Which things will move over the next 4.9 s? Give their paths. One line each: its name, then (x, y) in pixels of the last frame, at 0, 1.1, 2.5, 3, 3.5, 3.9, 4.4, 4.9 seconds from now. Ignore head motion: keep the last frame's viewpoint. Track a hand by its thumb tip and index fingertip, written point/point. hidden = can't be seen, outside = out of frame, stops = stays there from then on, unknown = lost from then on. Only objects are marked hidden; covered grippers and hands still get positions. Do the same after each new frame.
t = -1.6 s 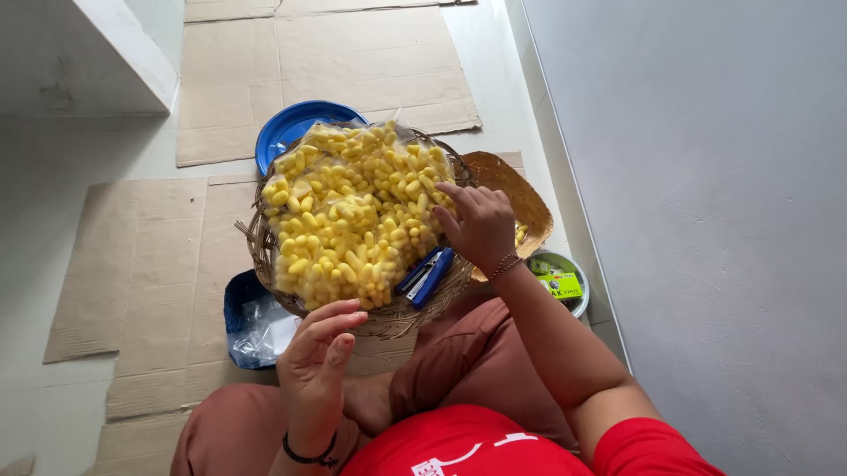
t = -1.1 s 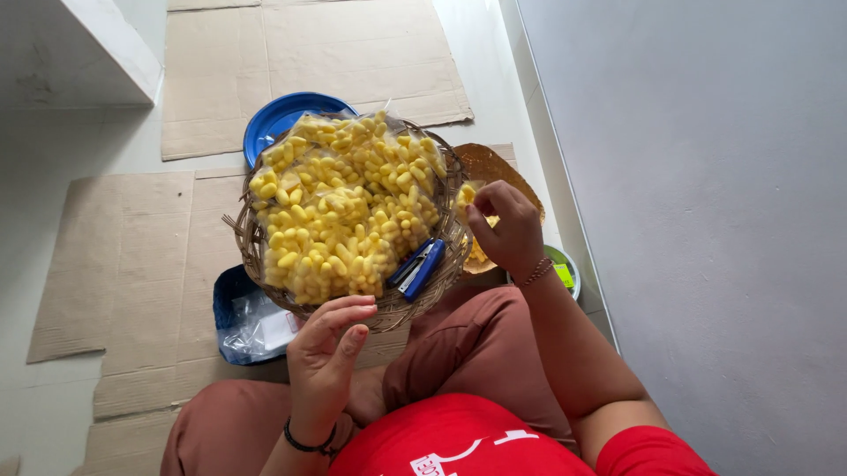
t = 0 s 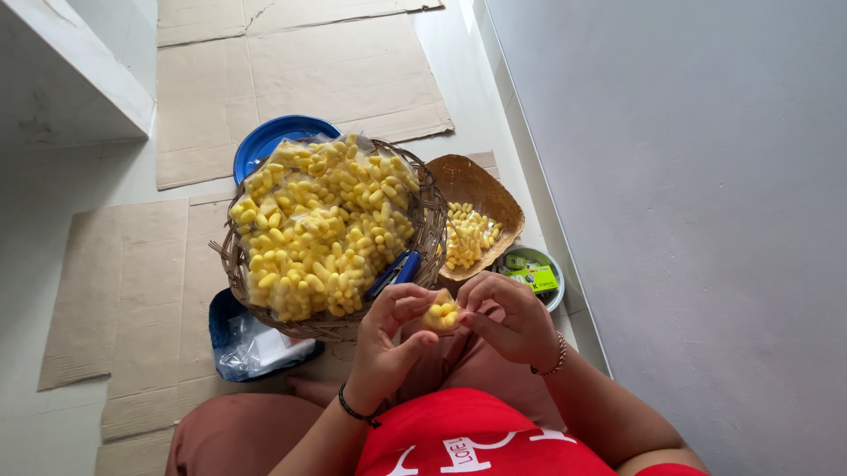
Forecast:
small clear packet of yellow snacks: (442, 315) (444, 314) (416, 305) (426, 301) (423, 296) (424, 295) (418, 295) (414, 299)
left hand: (436, 340)/(425, 295) (446, 310)/(443, 299) (432, 323)/(425, 293) (431, 323)/(427, 291) (428, 315)/(426, 289) (432, 319)/(424, 284) (426, 313)/(420, 283) (442, 329)/(420, 274)
right hand: (463, 322)/(475, 316) (456, 307)/(468, 302) (426, 308)/(430, 306) (426, 327)/(425, 301) (428, 328)/(431, 290) (426, 327)/(431, 287) (435, 320)/(436, 281) (437, 300)/(439, 295)

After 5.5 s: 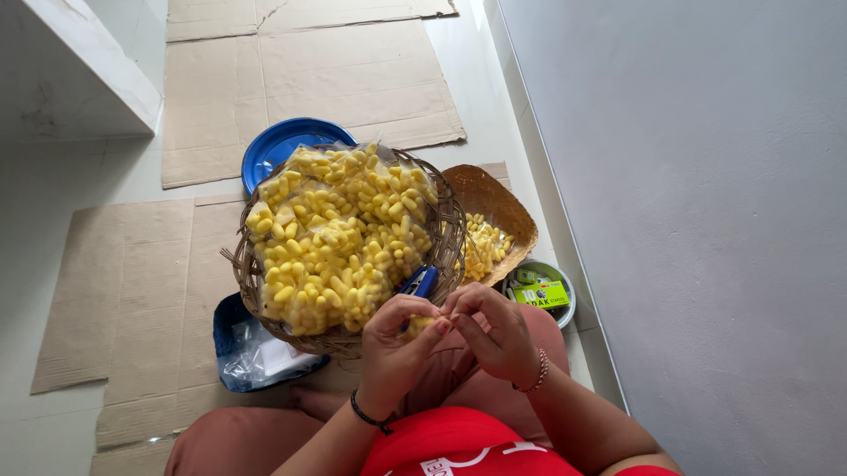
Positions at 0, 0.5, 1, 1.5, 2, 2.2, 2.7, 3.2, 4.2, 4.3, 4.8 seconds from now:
small clear packet of yellow snacks: (422, 325) (426, 328) (444, 309) (452, 306) (445, 310) (440, 316) (435, 317) (405, 329) (373, 313) (377, 312) (394, 309)
blue stapler: (418, 282) (418, 282) (418, 282) (418, 282) (418, 282) (418, 282) (418, 282) (418, 282) (442, 270) (451, 280) (438, 301)
left hand: (446, 328)/(437, 320) (440, 330)/(435, 317) (427, 304)/(429, 304) (473, 301)/(456, 282) (461, 299)/(447, 296) (461, 306)/(442, 302) (448, 317)/(436, 303) (418, 322)/(419, 313) (397, 305)/(394, 299) (397, 303)/(396, 298) (415, 302)/(413, 298)
right hand: (456, 322)/(458, 318) (449, 321)/(453, 316) (465, 298)/(469, 297) (465, 284)/(464, 285) (467, 285)/(465, 288) (483, 281)/(463, 279) (460, 303)/(461, 300) (447, 298)/(444, 275) (439, 299)/(432, 257) (445, 312)/(438, 263) (439, 322)/(446, 282)

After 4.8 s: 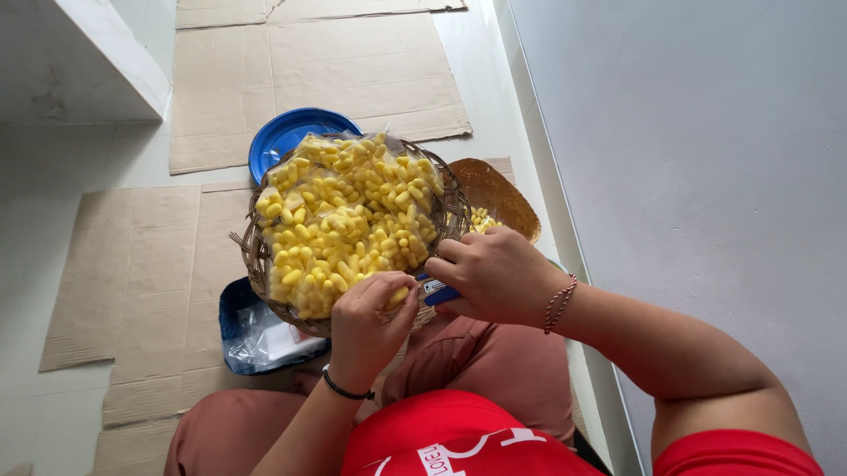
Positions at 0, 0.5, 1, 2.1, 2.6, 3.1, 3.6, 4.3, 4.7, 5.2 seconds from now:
small clear packet of yellow snacks: (397, 295) (399, 291) (407, 291) (421, 289) (423, 290) (431, 286) (431, 295) (431, 306) (436, 311) (437, 310)
blue stapler: (441, 287) (442, 285) (445, 285) (452, 289) (449, 290) (456, 278) (476, 265) (476, 280) (484, 285) (481, 292)
left hand: (417, 289)/(416, 284) (418, 287)/(419, 285) (425, 288)/(426, 283) (452, 302)/(441, 272) (449, 301)/(441, 273) (443, 290)/(441, 272) (434, 292)/(440, 284) (438, 297)/(440, 292) (429, 296)/(439, 293) (448, 304)/(452, 299)
right hand: (440, 309)/(448, 270) (448, 304)/(456, 271) (455, 307)/(460, 271) (467, 287)/(467, 270) (469, 282)/(467, 278) (470, 281)/(472, 264) (465, 292)/(467, 252) (450, 297)/(457, 279) (456, 303)/(463, 281) (454, 307)/(461, 287)

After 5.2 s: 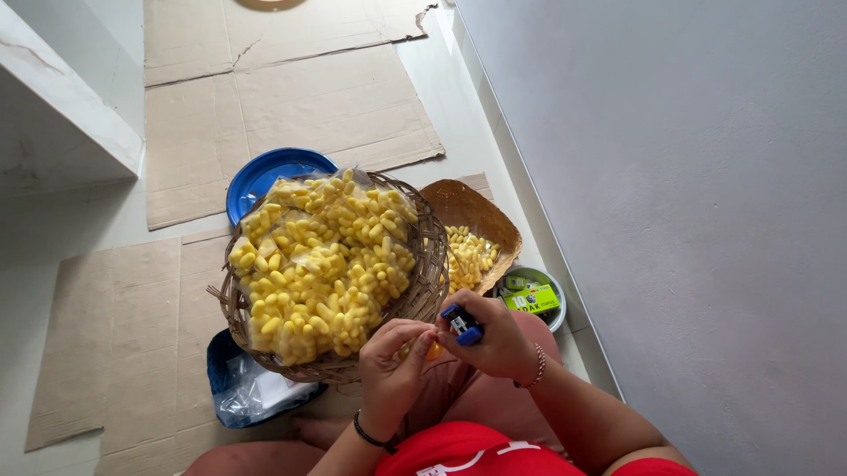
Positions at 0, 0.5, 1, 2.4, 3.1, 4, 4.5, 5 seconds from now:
small clear packet of yellow snacks: (423, 346) (424, 348) (409, 345) (420, 337) (415, 343) (416, 330) (436, 344) (427, 347)
blue stapler: (462, 325) (466, 315) (481, 303) (451, 324) (443, 333) (475, 290) (471, 310) (469, 316)
left hand: (433, 338)/(436, 333) (431, 346)/(433, 337) (420, 337)/(419, 332) (453, 351)/(434, 306) (457, 356)/(433, 320) (432, 336)/(422, 315) (444, 333)/(442, 321) (438, 337)/(434, 329)
right hand: (440, 341)/(444, 320) (441, 339)/(446, 318) (465, 338)/(465, 296) (453, 347)/(454, 310) (448, 342)/(454, 318) (456, 326)/(457, 281) (445, 327)/(447, 305) (441, 344)/(444, 307)

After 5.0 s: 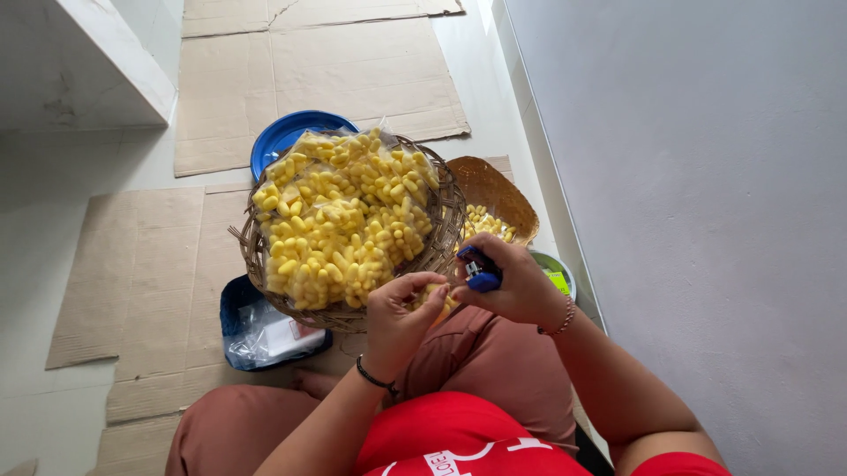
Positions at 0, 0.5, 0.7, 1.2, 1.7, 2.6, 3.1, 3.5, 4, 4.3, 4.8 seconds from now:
small clear packet of yellow snacks: (434, 297) (432, 306) (434, 307) (439, 300) (433, 303) (383, 279) (398, 269) (412, 281) (410, 282) (423, 297) (438, 293)
blue stapler: (479, 270) (473, 299) (471, 300) (466, 295) (448, 303) (410, 291) (417, 274) stops
left hand: (445, 290)/(442, 282) (451, 300)/(453, 289) (452, 300)/(454, 290) (461, 319)/(456, 269) (465, 320)/(446, 289) (391, 286)/(376, 266) (417, 273)/(391, 257) (421, 293)/(411, 282) (435, 306)/(400, 271) (413, 295)/(413, 283) (456, 320)/(413, 269)
right hand: (448, 294)/(455, 259) (472, 323)/(474, 282) (476, 320)/(475, 282) (472, 314)/(473, 278) (454, 314)/(462, 288) (400, 319)/(412, 288) (402, 303)/(404, 256) (412, 299)/(415, 281) (412, 309)/(419, 294) (419, 314)/(429, 279) (429, 301)/(447, 292)

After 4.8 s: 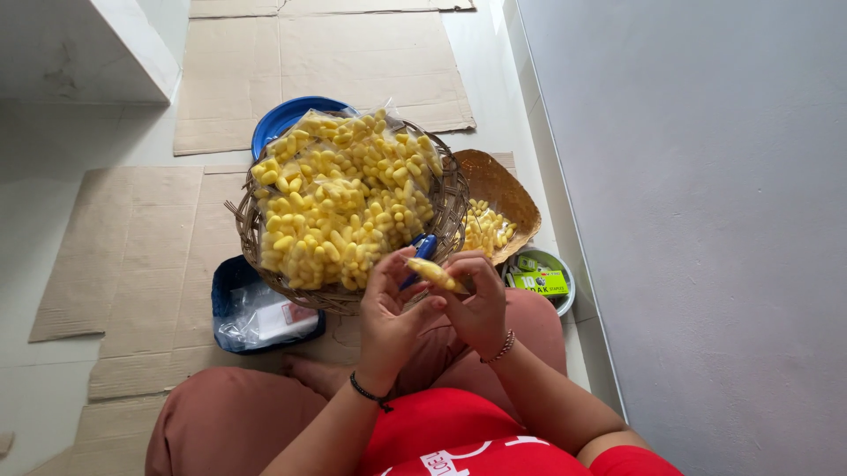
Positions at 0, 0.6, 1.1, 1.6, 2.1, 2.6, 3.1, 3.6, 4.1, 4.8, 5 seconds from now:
small clear packet of yellow snacks: (435, 275) (417, 292) (414, 287) (417, 296) (421, 285) (411, 290) (421, 287) (415, 288) (411, 274) (428, 269) (420, 280)
left hand: (452, 302)/(411, 250) (413, 278)/(427, 270) (400, 286)/(424, 257) (429, 299)/(442, 283) (434, 311)/(413, 247) (421, 291)/(435, 276) (434, 300)/(424, 257) (429, 292)/(448, 271) (411, 272)/(427, 251) (437, 285)/(414, 237) (400, 275)/(432, 248)
right hand: (426, 283)/(445, 274) (421, 306)/(421, 285) (446, 305)/(432, 268) (424, 310)/(410, 298) (421, 300)/(423, 267) (432, 305)/(419, 281) (429, 303)/(423, 281) (430, 311)/(421, 286) (428, 314)/(426, 274) (426, 282)/(431, 258) (431, 298)/(435, 254)

